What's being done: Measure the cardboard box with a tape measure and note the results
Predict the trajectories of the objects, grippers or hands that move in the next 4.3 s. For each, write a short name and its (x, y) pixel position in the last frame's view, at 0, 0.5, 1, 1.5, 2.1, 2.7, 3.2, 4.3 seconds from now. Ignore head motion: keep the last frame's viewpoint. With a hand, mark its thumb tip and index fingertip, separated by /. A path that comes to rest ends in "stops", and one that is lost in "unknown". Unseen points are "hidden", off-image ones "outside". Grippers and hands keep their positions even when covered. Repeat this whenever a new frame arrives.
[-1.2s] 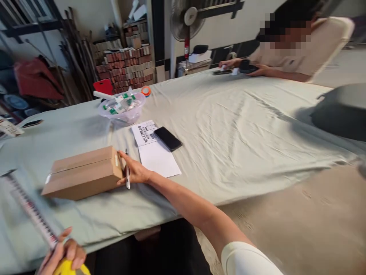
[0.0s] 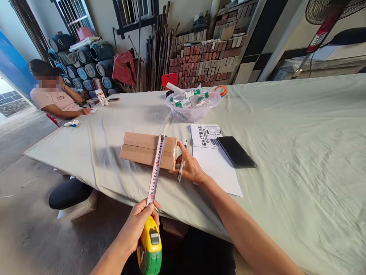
yellow and green tape measure: (150, 245) (130, 239) (100, 173) (103, 171) (151, 214) (154, 212) (156, 213) (186, 170)
clear ballpoint pen: (182, 163) (186, 161) (189, 163) (188, 163) (193, 157) (197, 151) (183, 158) (220, 152)
brown cardboard box: (149, 151) (152, 151) (154, 155) (155, 154) (159, 146) (163, 139) (157, 138) (154, 132)
left hand: (155, 203)/(159, 207) (147, 203)/(149, 209) (125, 166)/(124, 170) (125, 165)/(124, 169) (159, 182)/(159, 188) (160, 181)/(161, 187) (162, 182)/(163, 188) (195, 153)/(200, 154)
right hand: (170, 170)/(178, 141) (174, 164)/(179, 141) (177, 167)/(177, 143) (176, 165)/(178, 142) unknown

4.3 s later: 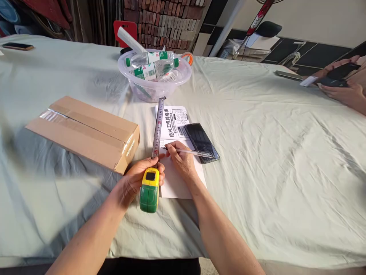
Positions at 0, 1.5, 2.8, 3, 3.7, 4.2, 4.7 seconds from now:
clear ballpoint pen: (189, 151) (188, 153) (188, 153) (187, 154) (188, 153) (191, 154) (189, 159)
right hand: (169, 145)/(168, 154) (168, 145)/(167, 153) (170, 146)/(169, 153) (169, 146)/(169, 153) (171, 145)/(170, 153) (172, 144)/(170, 151) (173, 142)/(169, 144)

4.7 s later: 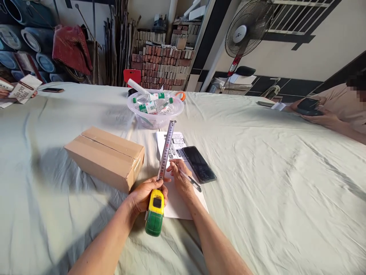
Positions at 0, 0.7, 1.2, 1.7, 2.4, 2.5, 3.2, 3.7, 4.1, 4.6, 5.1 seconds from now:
yellow and green tape measure: (155, 212) (143, 271) (103, 264) outside outside outside outside outside outside outside outside
clear ballpoint pen: (188, 178) (177, 190) (146, 189) (145, 195) (144, 202) (145, 201) (151, 198) (157, 208) (158, 205) (160, 193) (165, 184)
brown cardboard box: (106, 157) (106, 157) (106, 157) (106, 166) (106, 179) (110, 176) (110, 175) (109, 186) (111, 182) (118, 170) (125, 159)
left hand: (164, 180)/(169, 180) (158, 221)/(161, 227) (105, 216)/(106, 194) (130, 236)/(132, 215) outside outside outside (45, 246)/(48, 247) (49, 218)/(38, 227) (74, 237)/(73, 239) (120, 237)/(121, 239)
right hand: (172, 162)/(170, 165) (165, 171)/(163, 167) (130, 195)/(136, 169) unknown

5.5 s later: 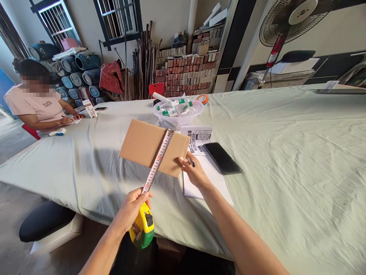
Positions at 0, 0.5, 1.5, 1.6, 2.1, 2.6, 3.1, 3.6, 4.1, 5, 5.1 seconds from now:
yellow and green tape measure: (142, 226) (163, 215) (176, 187) stops
clear ballpoint pen: (189, 160) (183, 166) (209, 164) stops
brown cardboard box: (155, 147) (139, 146) stops
left hand: (150, 191)/(152, 199) (170, 182)/(171, 186) (182, 166)/(187, 166) stops
right hand: (179, 157)/(175, 148) (175, 161)/(180, 144) (191, 157)/(191, 164) (191, 157)/(191, 163) (191, 158)/(191, 164) (192, 158)/(192, 164) (192, 158)/(192, 163) stops

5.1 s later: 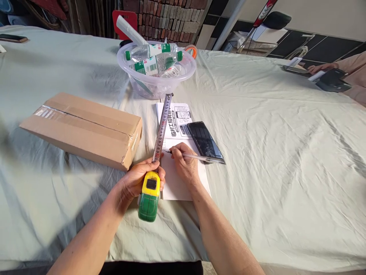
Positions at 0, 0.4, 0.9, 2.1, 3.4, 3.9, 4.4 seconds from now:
yellow and green tape measure: (150, 196) (146, 200) (138, 255) (85, 245) outside outside outside
clear ballpoint pen: (195, 157) (208, 160) (162, 180) (144, 173) (139, 172) (143, 184) (148, 180)
brown cardboard box: (85, 131) (85, 131) (85, 131) (98, 131) (88, 139) (90, 158) (97, 157)
left hand: (161, 162)/(164, 160) (162, 166)/(166, 171) (160, 217)/(161, 229) (92, 202)/(103, 174) (97, 236)/(109, 223) outside/(90, 260) (88, 268)/(100, 253)
right hand: (176, 146)/(175, 154) (199, 138)/(191, 139) (144, 167)/(159, 133) (124, 181)/(147, 129) (122, 181)/(145, 132) (133, 177)/(142, 144) (137, 175)/(146, 144)

